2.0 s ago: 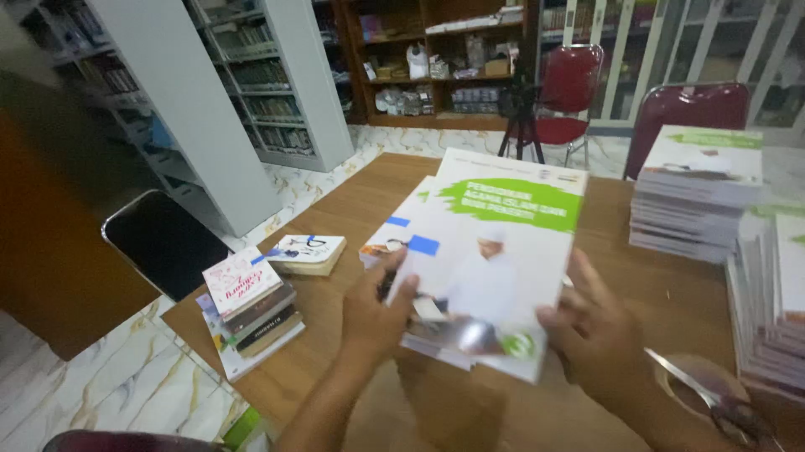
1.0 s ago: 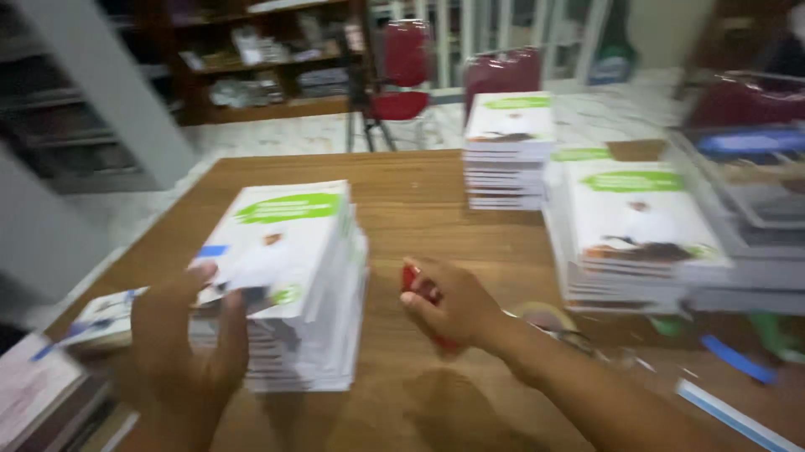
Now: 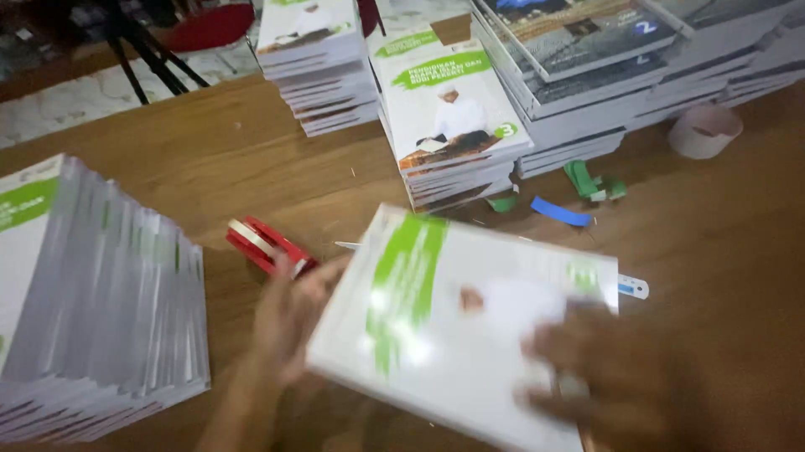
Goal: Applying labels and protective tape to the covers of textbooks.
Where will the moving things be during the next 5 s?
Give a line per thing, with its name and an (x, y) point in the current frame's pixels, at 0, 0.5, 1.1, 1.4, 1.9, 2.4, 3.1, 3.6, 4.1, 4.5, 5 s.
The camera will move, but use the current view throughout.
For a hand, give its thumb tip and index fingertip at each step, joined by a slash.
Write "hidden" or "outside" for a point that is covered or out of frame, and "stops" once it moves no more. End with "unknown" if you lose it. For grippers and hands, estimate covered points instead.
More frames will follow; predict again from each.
white and green textbook: (468, 324) (464, 388) (483, 339) stops
blue label strip: (561, 212) (561, 212) (548, 218) (513, 258) (499, 273) (430, 306) (315, 287) (312, 305) (325, 301) stops
black-handled scissors: (393, 265) (393, 265) (393, 265) (393, 265) (393, 265) (393, 265) (397, 256) (402, 312) (396, 318) stops
left hand: (279, 255)/(371, 260) (380, 418)/(359, 373) (523, 329)/(514, 296) (512, 282)/(495, 255) (485, 273)/(491, 270) (448, 312)/(438, 305) (347, 278)/(337, 266) (350, 295)/(332, 284) (354, 290)/(336, 290) (358, 293)/(342, 292) (359, 295)/(341, 295)
right hand: (543, 413)/(528, 397) (550, 416)/(523, 383) (581, 225)/(578, 218) (545, 265)/(540, 254) (543, 276)/(531, 263) (459, 305)/(448, 297) (419, 275)/(421, 281) (405, 353)/(385, 301) (391, 354)/(387, 331) (389, 352)/(378, 318) (386, 360)/(378, 327)

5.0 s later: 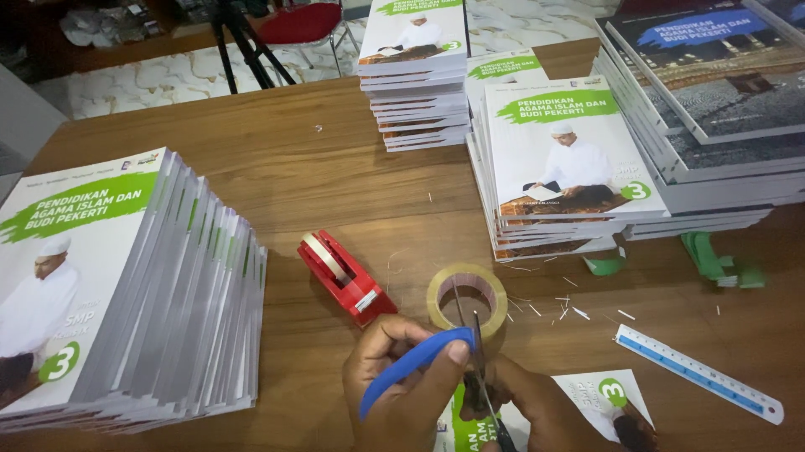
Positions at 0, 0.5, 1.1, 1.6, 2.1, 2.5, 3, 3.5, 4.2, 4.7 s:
blue label strip: (413, 358) (413, 357) (415, 358) (415, 357) (458, 372) (468, 344) (463, 318) (418, 314) stops
black-handled scissors: (481, 380) (480, 381) (481, 380) (500, 374) (558, 340) (547, 350) (558, 348) (484, 385) (476, 395) (476, 397)
left hand: (455, 355)/(433, 349) (455, 356)/(434, 350) (457, 357)/(436, 353) (457, 357)/(438, 345) (494, 397)/(488, 383) (476, 348)/(414, 324) (484, 369)/(471, 307) (446, 380)/(415, 301) (445, 389)/(421, 297) (445, 393)/(421, 300)
right hand: (474, 439)/(460, 388) (477, 439)/(467, 397) (470, 433)/(476, 407) (487, 412)/(493, 404) (511, 378)/(525, 361) (493, 395)/(512, 377) (498, 386)/(519, 370) (470, 431)/(449, 378) outside/(489, 439) outside/(492, 440)

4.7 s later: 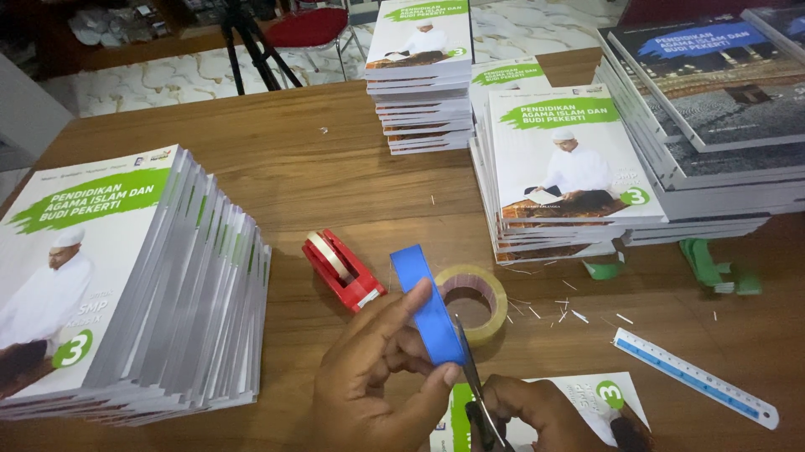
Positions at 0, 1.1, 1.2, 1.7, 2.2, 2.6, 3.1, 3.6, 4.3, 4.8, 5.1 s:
blue label strip: (428, 305) (426, 305) (424, 306) (428, 316) (460, 327) (467, 333) (464, 331) (463, 334) (476, 346) (474, 349) (470, 349)
black-handled scissors: (477, 392) (480, 392) (479, 392) (475, 389) (492, 394) (492, 396) (492, 396) (492, 399) (502, 406) stops
left hand: (448, 382)/(426, 292) (434, 364)/(416, 308) (437, 364)/(421, 315) (437, 356)/(427, 326) (474, 379)/(461, 338) (481, 383)/(467, 341) (477, 385)/(464, 340) (474, 384)/(457, 323) (488, 400)/(474, 331) (485, 402)/(467, 324) (483, 400)/(465, 323)
right hand: outside/(492, 434) outside/(499, 435) outside/(498, 435) (491, 451)/(503, 432) (490, 435)/(501, 418) (477, 442)/(480, 412) (488, 441)/(511, 423) (482, 443)/(507, 420) (496, 431)/(492, 419) (487, 429)/(494, 418) (493, 436)/(503, 421)

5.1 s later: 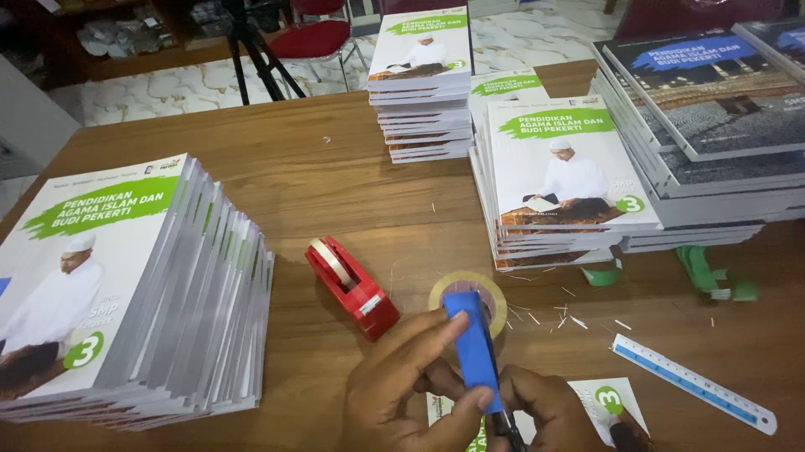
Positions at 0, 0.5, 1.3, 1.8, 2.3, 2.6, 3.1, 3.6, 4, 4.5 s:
blue label strip: (472, 350) (473, 354) (471, 354) (479, 368) (480, 389) (498, 384) (461, 357) (476, 343) (447, 305) (425, 282)
black-handled scissors: (501, 413) (502, 417) (502, 415) (593, 344) (572, 361) (591, 338) (538, 360) (555, 347) (546, 358) (492, 358)
left hand: (484, 400)/(467, 324) (487, 409)/(462, 319) (484, 409)/(466, 321) (480, 408)/(485, 334) (486, 398)/(461, 295) (480, 409)/(487, 331) (454, 349)/(417, 301) (485, 378)/(481, 360) (468, 369)/(449, 322) (447, 352)/(429, 290)
right hand: (494, 439)/(504, 423) (490, 439)/(503, 426) (484, 438)/(506, 427) (552, 380)/(532, 354) (510, 425)/(522, 378) (522, 376)/(541, 355) (487, 419)/(505, 392) (493, 395)/(513, 370) (533, 428)/(519, 378) (492, 417)/(477, 395)

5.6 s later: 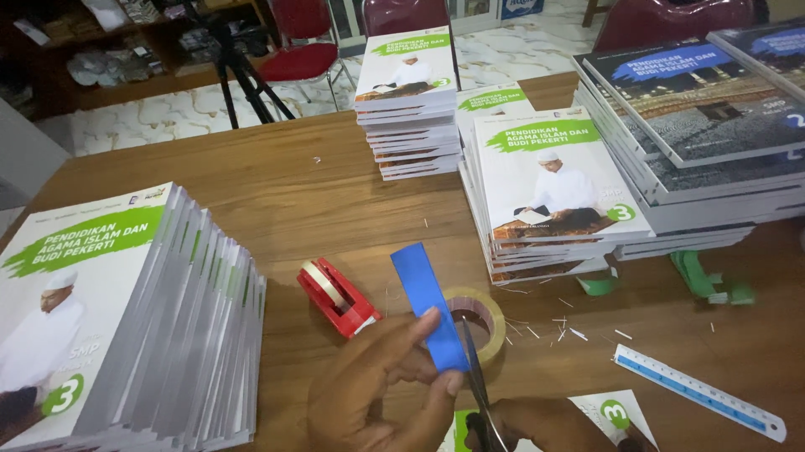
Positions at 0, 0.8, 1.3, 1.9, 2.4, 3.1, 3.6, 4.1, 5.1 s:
blue label strip: (430, 308) (429, 309) (430, 313) (428, 313) (425, 314) (439, 324) (462, 334) (461, 335) (471, 341)
black-handled scissors: (483, 402) (480, 398) (481, 397) (483, 402) (484, 403) (487, 404) (497, 404) (499, 407) (504, 393)
left hand: (453, 381)/(429, 317) (450, 386)/(430, 318) (452, 390)/(431, 319) (452, 384)/(425, 317) (446, 387)/(422, 319) (457, 399)/(436, 326) (477, 415)/(466, 342) (478, 416)/(463, 342) (492, 435)/(466, 349)
right hand: outside/(477, 446) outside/(481, 448) outside/(487, 451) outside outside outside outside/(500, 449) outside/(496, 444) (504, 444)/(515, 446)

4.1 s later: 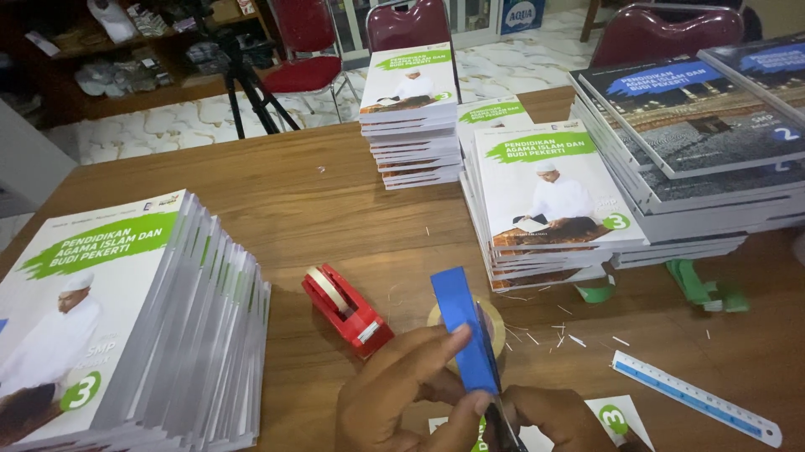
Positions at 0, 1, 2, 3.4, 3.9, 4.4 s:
blue label strip: (464, 330) (474, 336) (446, 355) (468, 369) (479, 377) (477, 378)
black-handled scissors: (501, 406) (505, 392) (484, 424) (491, 406) (497, 393) (498, 400)
left hand: (480, 409)/(466, 336) (494, 427)/(469, 343) (453, 382)/(429, 330) (473, 399)/(457, 342) (488, 408)/(472, 351) (484, 408)/(468, 345)
right hand: outside/(498, 443) (506, 442)/(517, 444) outside outside/(507, 450) (496, 440)/(497, 436) (489, 445)/(497, 441)

